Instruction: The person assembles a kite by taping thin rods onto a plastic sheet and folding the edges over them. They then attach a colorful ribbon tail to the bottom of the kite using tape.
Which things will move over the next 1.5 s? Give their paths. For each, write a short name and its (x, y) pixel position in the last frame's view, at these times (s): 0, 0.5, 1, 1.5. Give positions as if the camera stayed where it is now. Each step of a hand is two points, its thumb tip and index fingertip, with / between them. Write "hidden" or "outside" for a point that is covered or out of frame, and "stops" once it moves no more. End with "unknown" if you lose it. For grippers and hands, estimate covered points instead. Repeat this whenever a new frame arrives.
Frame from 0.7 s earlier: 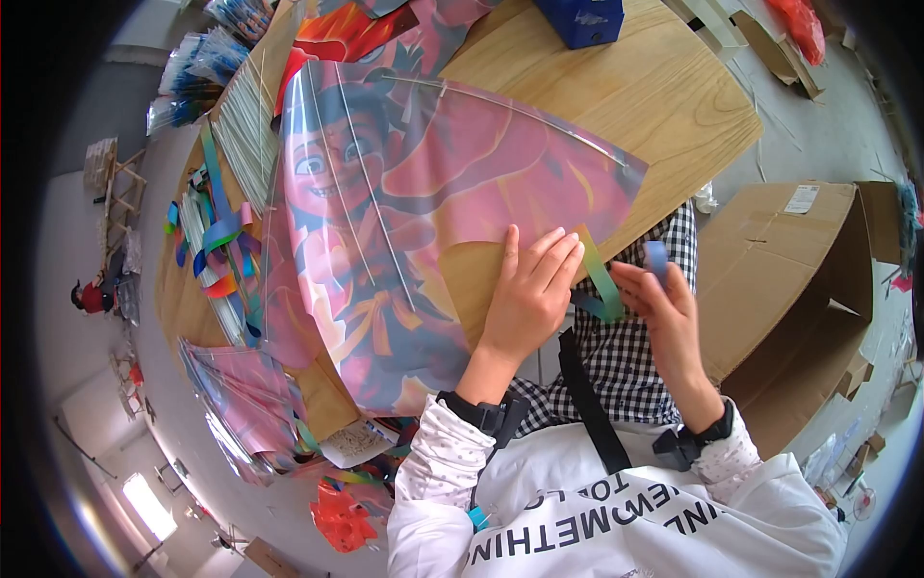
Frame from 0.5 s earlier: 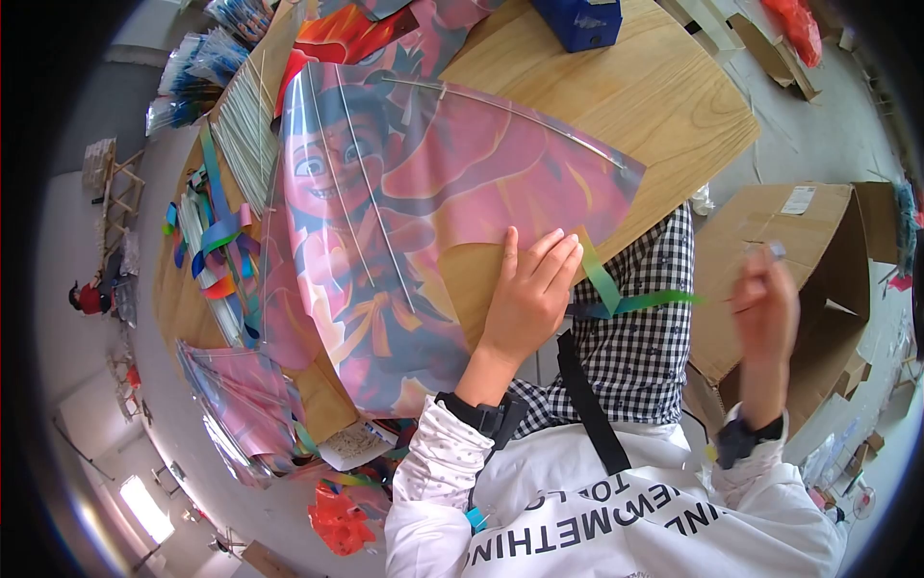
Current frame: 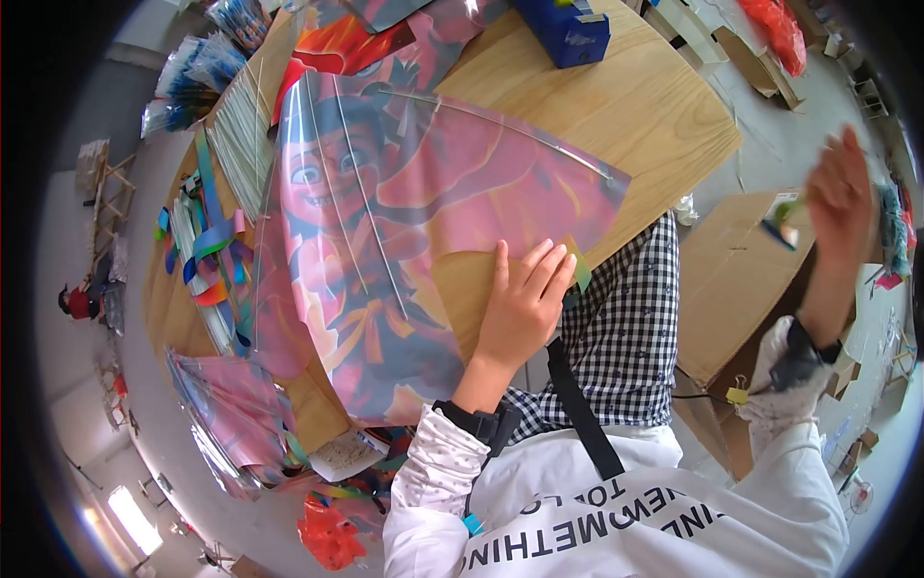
multicolored ribbon strip: (783, 221) (656, 94) (644, 62) (621, 97)
right hand: (856, 152)/(842, 128) (610, 8)/(613, 22) (586, 4)/(602, 13) (595, 4)/(619, 16)

